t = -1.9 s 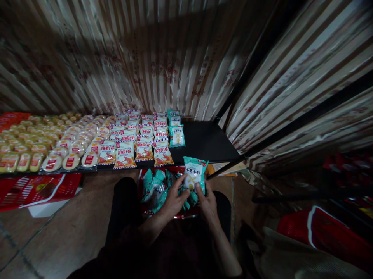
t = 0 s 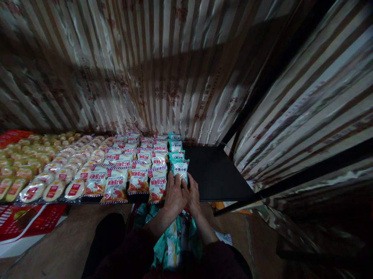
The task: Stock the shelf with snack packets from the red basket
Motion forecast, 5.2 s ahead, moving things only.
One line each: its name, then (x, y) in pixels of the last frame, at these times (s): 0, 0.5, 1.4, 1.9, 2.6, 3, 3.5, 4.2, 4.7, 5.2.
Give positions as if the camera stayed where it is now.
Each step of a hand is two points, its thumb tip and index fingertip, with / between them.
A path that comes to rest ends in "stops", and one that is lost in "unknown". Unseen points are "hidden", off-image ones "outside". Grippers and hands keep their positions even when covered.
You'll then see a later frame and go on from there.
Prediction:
left hand: (181, 189)/(178, 175) (176, 188)/(180, 173) (178, 187)/(178, 169) stops
right hand: (184, 180)/(186, 173) (183, 181)/(186, 173) (191, 161)/(183, 158) (192, 158)/(183, 157) (191, 161)/(183, 159) (192, 162)/(187, 159) (193, 149)/(184, 148) (192, 146)/(182, 150) (189, 141)/(183, 142) (189, 142)/(183, 142)

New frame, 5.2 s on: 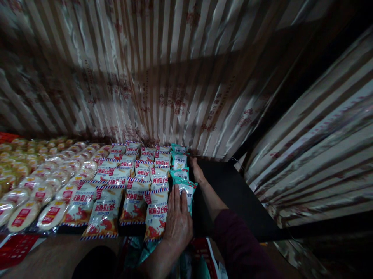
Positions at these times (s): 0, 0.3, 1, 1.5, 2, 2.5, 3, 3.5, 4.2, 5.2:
teal snack packet: (185, 195) (186, 196) (182, 200) (184, 198) (183, 198) (181, 199) (180, 203) (181, 204) (183, 207) (182, 208)
white and orange shrimp snack packet: (156, 216) (156, 216) (158, 211) (160, 207) (160, 205) (159, 203) (157, 204) (157, 204) stops
left hand: (183, 213)/(185, 190) (185, 213)/(187, 191) (164, 234)/(159, 214) (161, 226)/(165, 208) (166, 225)/(165, 207) (162, 216)/(162, 201) (166, 216)/(166, 201) (170, 218)/(171, 202) (176, 221)/(174, 206) (179, 223)/(176, 202)
right hand: (195, 157)/(188, 156) (206, 166)/(195, 164) (203, 210)/(199, 198) (190, 206)/(193, 195) (187, 206)/(192, 194) (186, 207)/(189, 195) (186, 206)/(188, 197) (185, 206)/(187, 199) (188, 200)/(189, 190) (191, 201)/(192, 190)

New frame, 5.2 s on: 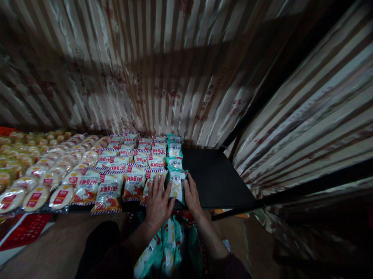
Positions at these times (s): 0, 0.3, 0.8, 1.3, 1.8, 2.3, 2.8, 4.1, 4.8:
teal snack packet: hidden hidden hidden hidden hidden hidden (152, 240) (149, 256) (149, 259)
left hand: (175, 198)/(172, 182) (176, 186)/(174, 172) (187, 177)/(182, 166) (186, 179)/(182, 168) (187, 183)/(184, 169) (180, 241)/(186, 224) (150, 251)/(153, 232) (138, 245)/(137, 228) (140, 244)/(132, 226)
right hand: (185, 181)/(186, 173) (196, 171)/(191, 164) (183, 148)/(178, 145) (179, 148)/(174, 147) (189, 151)/(184, 148) (202, 197)/(196, 186) (179, 237)/(176, 229) (167, 253)/(168, 234) (155, 264)/(156, 259)

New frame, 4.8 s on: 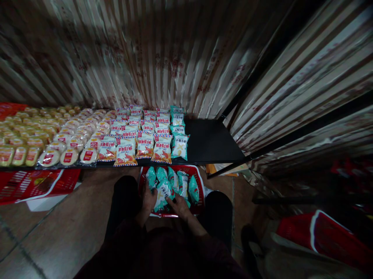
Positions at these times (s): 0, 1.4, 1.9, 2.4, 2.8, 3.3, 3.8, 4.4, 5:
teal snack packet: (162, 195) (166, 194) (168, 190) (170, 188) (167, 194) (165, 193) (166, 193) (166, 192) (164, 196)
right hand: (167, 197)/(167, 196) (174, 191)/(171, 194) (176, 183)/(174, 185) (172, 194)/(175, 183) (170, 197)/(169, 189) (170, 199)/(170, 187) (168, 199)/(169, 189) (169, 198)/(170, 188) (171, 167)/(172, 158)

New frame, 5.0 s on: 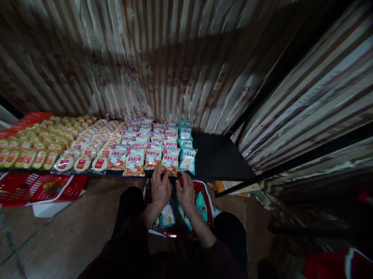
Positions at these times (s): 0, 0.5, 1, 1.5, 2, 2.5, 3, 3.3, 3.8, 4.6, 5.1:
white and orange shrimp snack packet: (170, 162) (170, 160) (170, 160) (171, 158) (172, 158) (172, 159) (173, 158) (172, 157) (173, 158) (173, 153) (173, 153)
left hand: (166, 181)/(170, 172) (168, 178)/(169, 168) (167, 176)/(170, 168) (167, 175)/(170, 166) (168, 175)/(170, 165) (178, 167)/(176, 155) (177, 162)/(178, 152) (175, 160)/(177, 152) (177, 161)/(178, 151) (176, 157)/(177, 146) (176, 157)/(175, 144)
right hand: (178, 181)/(180, 172) (173, 176)/(172, 165) (173, 175)/(170, 166) (173, 174)/(170, 165) (189, 169)/(198, 160) (190, 156)/(201, 150) (189, 157)/(198, 153) (188, 156)/(198, 153) (189, 156)/(201, 152) (189, 157)/(199, 151) (187, 157)/(197, 151)

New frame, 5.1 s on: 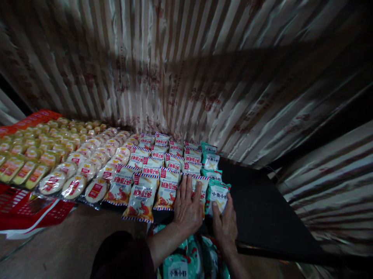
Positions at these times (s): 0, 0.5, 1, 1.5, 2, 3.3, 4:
white and orange shrimp snack packet: (195, 194) (195, 194) (194, 195) (191, 201) (190, 210) (191, 199) (194, 207)
left hand: (199, 201)/(201, 181) (199, 205)/(199, 185) (200, 206)/(200, 186) (197, 215)/(198, 194) (198, 225)/(199, 206) (178, 205)/(179, 186) (186, 176)/(184, 164)
right hand: (215, 202)/(228, 194) (211, 204)/(224, 192) (210, 207)/(223, 194) (209, 203)/(218, 187) (167, 185)/(168, 168) (186, 203)/(190, 187) (188, 163)/(188, 157)

